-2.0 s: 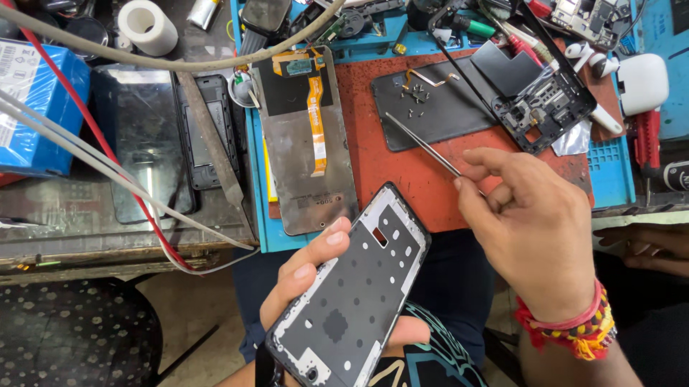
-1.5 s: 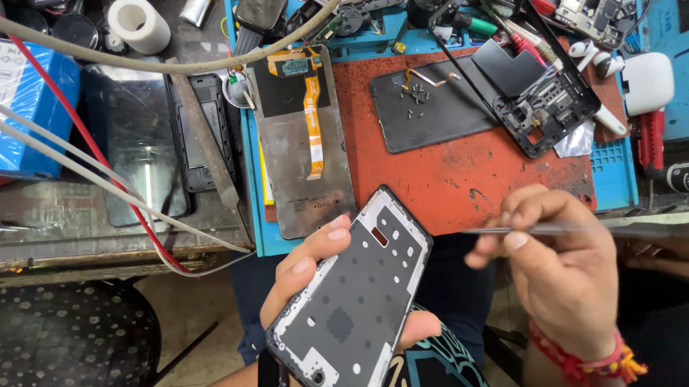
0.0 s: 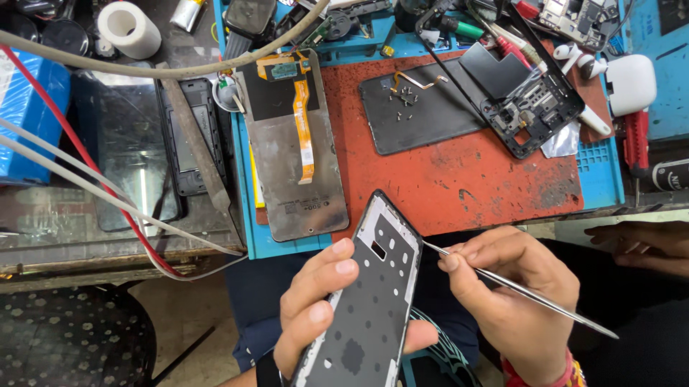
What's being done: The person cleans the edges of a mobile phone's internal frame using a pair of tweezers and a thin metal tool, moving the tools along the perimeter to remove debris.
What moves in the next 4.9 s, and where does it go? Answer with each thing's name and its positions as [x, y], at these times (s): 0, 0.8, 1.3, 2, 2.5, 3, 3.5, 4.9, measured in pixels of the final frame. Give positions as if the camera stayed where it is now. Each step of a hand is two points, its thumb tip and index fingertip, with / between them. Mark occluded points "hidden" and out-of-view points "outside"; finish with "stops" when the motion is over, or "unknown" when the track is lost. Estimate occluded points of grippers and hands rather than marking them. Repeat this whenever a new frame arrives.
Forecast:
black and silver phone mid-frame: [364, 302] [363, 304] [352, 303] [342, 296] [341, 299] [338, 299] [337, 303] [344, 301]
metal tweezers: [517, 288] [500, 292] [499, 283] [458, 248] [461, 245] [551, 312] [523, 293] [484, 245]
left hand: [434, 331]/[325, 291] [430, 333]/[327, 302] [426, 332]/[308, 281] [430, 324]/[397, 242] [423, 331]/[367, 246] [420, 327]/[350, 248] [415, 330]/[374, 255] [426, 334]/[385, 261]
right hand: [452, 259]/[469, 259] [443, 260]/[461, 261] [436, 251]/[457, 252] [403, 224]/[420, 225] [405, 222]/[421, 220] [516, 252]/[523, 205] [494, 256]/[511, 194] [421, 227]/[434, 220]

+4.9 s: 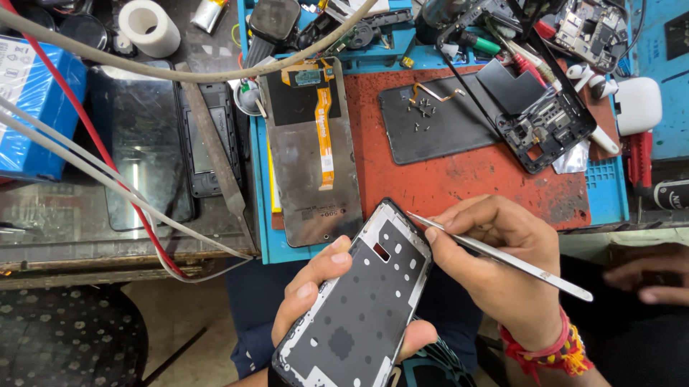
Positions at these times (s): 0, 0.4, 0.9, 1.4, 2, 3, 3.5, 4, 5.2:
metal tweezers: [497, 255] [502, 248] [499, 256] [498, 248] [496, 254] [499, 254] [491, 254] [491, 263] [445, 266]
left hand: [437, 340]/[400, 267] [438, 338]/[405, 265] [434, 326]/[401, 254] [434, 342]/[332, 266] [433, 340]/[335, 272] [431, 344]/[318, 281] [432, 344]/[323, 272] [427, 342]/[309, 272] [426, 340]/[385, 267]
right hand: [434, 234]/[448, 228] [432, 229]/[448, 228] [430, 232]/[442, 234] [431, 227]/[446, 227] [427, 232]/[444, 227] [433, 235]/[448, 232] [424, 231]/[437, 227] [422, 235]/[435, 234] [420, 232]/[395, 197]

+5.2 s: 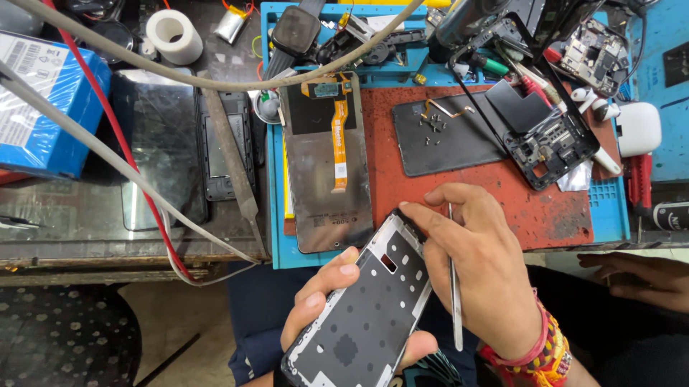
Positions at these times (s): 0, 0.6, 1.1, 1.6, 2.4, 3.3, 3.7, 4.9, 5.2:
black and silver phone mid-frame: [362, 312] [378, 321] [398, 304] [397, 306] [372, 291] [376, 290] [374, 290] [377, 293] [375, 295]
metal tweezers: [454, 274] [539, 300] [517, 277] [536, 282] [519, 211] [526, 230] [517, 216] [519, 236] [512, 260]
left hand: [433, 347]/[396, 273] [439, 346]/[346, 320] [433, 325]/[385, 345] [428, 331]/[390, 340] [428, 316]/[348, 275] [426, 322]/[363, 281] [424, 321]/[359, 283] [425, 333]/[359, 288] [423, 332]/[361, 289]
right hand: [430, 241]/[408, 205] [481, 271]/[496, 264] [466, 260]/[483, 260] [476, 260]/[493, 259] [485, 227]/[506, 194] [473, 247]/[501, 224] [468, 233]/[496, 213] [467, 258]/[493, 235] [460, 287]/[485, 260]

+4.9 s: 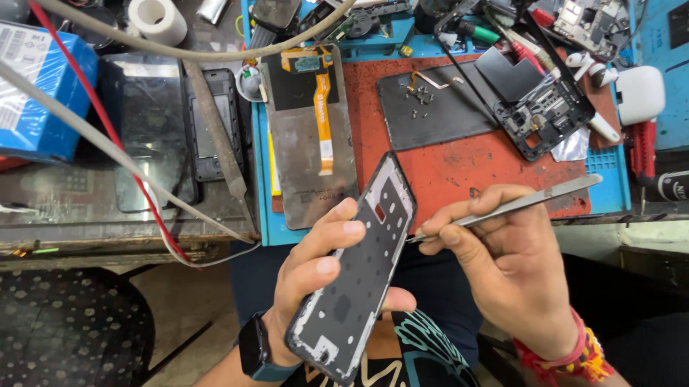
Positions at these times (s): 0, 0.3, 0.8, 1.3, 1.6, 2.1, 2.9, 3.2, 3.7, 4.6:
black and silver phone mid-frame: [355, 268] [353, 270] [366, 273] [362, 272] [343, 260] [405, 358] [407, 368] [411, 367] [395, 314] [399, 218]
metal tweezers: [504, 209] [495, 232] [508, 287] [511, 357] [493, 331] [492, 355] [479, 350] [502, 346] [545, 310] [494, 258]
left hand: [409, 308]/[331, 259] [406, 307]/[331, 261] [391, 293]/[358, 270] [408, 318]/[347, 268] [401, 300]/[323, 239] outside/[418, 262] outside/[425, 267] outside/[434, 265] [384, 320]/[407, 229] [436, 223]/[474, 201]
right hand: [452, 233]/[477, 209] [443, 262]/[467, 234] [438, 307]/[458, 285] [430, 377]/[449, 359] [426, 363]/[460, 332] [459, 355]/[506, 341] [417, 347]/[450, 332] [444, 344]/[479, 335] [496, 280]/[519, 272] [473, 221]/[482, 208]

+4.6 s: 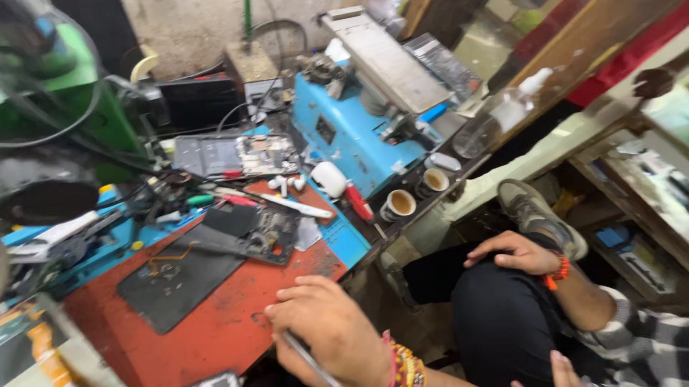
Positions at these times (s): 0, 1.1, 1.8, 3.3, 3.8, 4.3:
black and silver phone mid-frame: [219, 382] outside outside outside outside outside
metal tweezers: [308, 359] [319, 341] [312, 334] [312, 325] [300, 322] [317, 336]
left hand: [247, 366]/[287, 308] outside/[273, 376] outside/[288, 386] outside/[281, 382] outside/[283, 382] outside/[276, 379]
right hand: [279, 338]/[274, 327] [268, 350]/[277, 343] [264, 348]/[274, 341] [262, 349]/[270, 339] [250, 352]/[261, 338] [264, 340]/[271, 336]

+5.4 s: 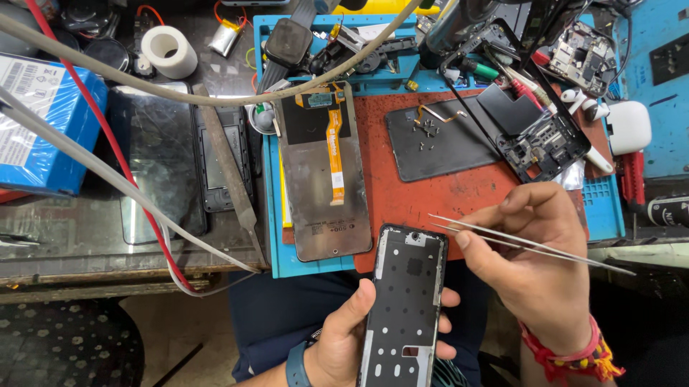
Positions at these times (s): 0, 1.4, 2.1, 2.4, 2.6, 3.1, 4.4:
metal tweezers: [530, 245] [520, 254] [523, 249] [524, 251] [523, 254] [521, 254] [511, 244]
right hand: [467, 236]/[504, 208] [452, 242]/[471, 239] [453, 241]/[475, 238] [453, 242]/[476, 239] [456, 242]/[476, 241] [453, 243]/[474, 242] [447, 239]/[468, 237]

